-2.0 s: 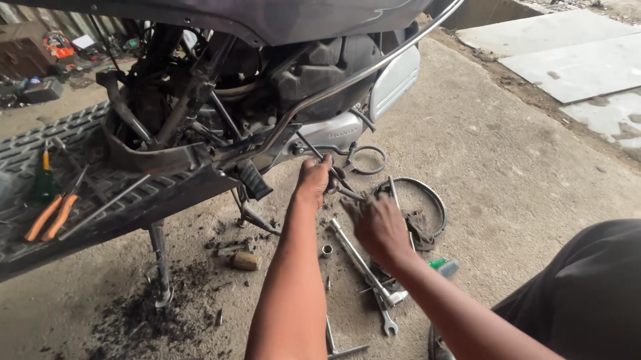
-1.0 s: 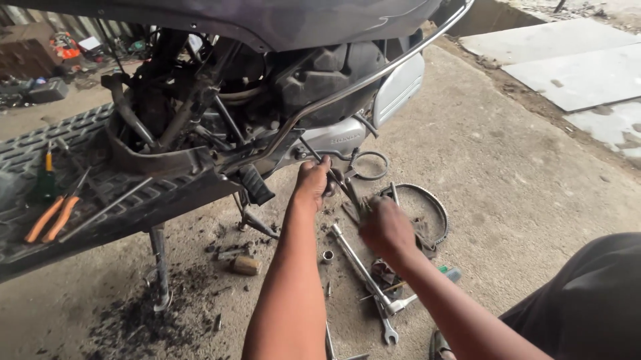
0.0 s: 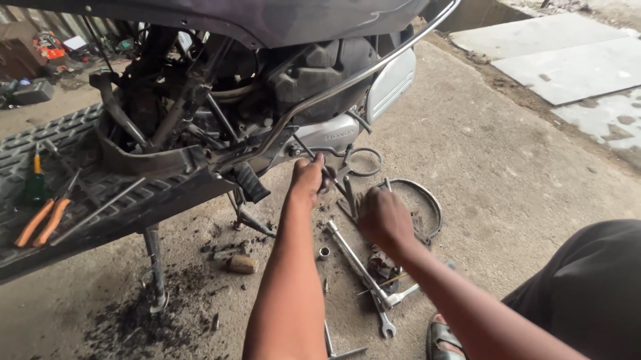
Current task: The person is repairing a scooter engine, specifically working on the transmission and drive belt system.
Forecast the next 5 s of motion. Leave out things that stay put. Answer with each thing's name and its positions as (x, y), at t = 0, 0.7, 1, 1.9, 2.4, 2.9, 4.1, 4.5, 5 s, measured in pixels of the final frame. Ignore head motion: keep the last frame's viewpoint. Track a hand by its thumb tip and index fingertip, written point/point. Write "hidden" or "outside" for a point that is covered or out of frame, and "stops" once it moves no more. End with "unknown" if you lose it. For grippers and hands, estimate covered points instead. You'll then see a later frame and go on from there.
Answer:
T-handle socket wrench: (332, 178) (317, 181) (315, 179) (319, 174) (325, 180) (325, 172) (326, 173) (333, 175) (352, 287)
left hand: (323, 153)/(323, 163) (315, 155)/(316, 159) (313, 155)/(311, 161) (313, 150)/(314, 157) (317, 156)/(315, 162) (317, 155)/(322, 162) (320, 155)/(319, 160) (325, 157)/(325, 166) (325, 214)/(317, 211)
right hand: (365, 195)/(369, 216) (334, 351)/(344, 350) (343, 219)/(355, 223) (353, 189)/(345, 220) (350, 144)/(351, 156) (350, 139)/(344, 156) (340, 201)/(358, 222) (340, 201)/(352, 215) (384, 293)/(377, 288)

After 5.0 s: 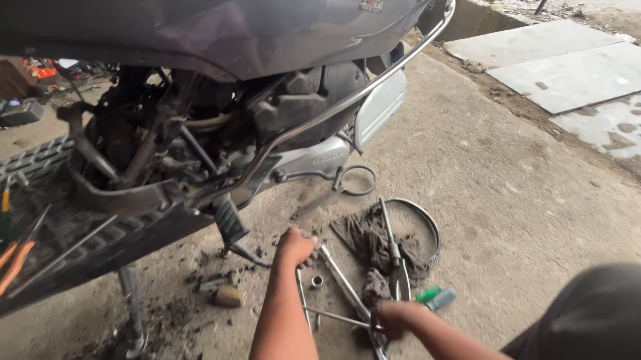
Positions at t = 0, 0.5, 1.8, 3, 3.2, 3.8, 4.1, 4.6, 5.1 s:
T-handle socket wrench: (346, 319) hidden hidden (347, 355) stops
left hand: (314, 242)/(306, 238) (275, 193)/(272, 189) (285, 193)/(269, 191) (303, 277)/(298, 284) (306, 263)/(274, 260) (304, 238)/(268, 234) (327, 244)/(284, 210) (296, 315)/(293, 315) (298, 356)/(297, 347)
right hand: (381, 324)/(374, 318) (358, 156)/(341, 169) (374, 157)/(364, 156) (372, 250)/(359, 256) (387, 226)/(391, 210) (378, 204)/(379, 194) (360, 221)/(385, 182) (337, 310)/(334, 303) (320, 335)/(305, 335)

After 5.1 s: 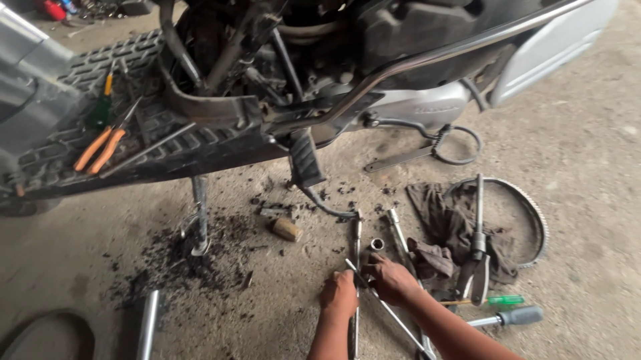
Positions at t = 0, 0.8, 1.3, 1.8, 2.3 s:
small dark metal bit: (248, 279) (248, 279) (258, 265) (269, 249) (280, 233)
left hand: (349, 289)/(349, 281) (300, 269)/(297, 267) (239, 265)/(236, 263) (255, 282)/(245, 276) (282, 236)/(279, 239)
right hand: (377, 280)/(362, 273) (358, 258)/(354, 248) (273, 249)/(274, 234) (266, 252)/(264, 236) (304, 211)/(307, 208)

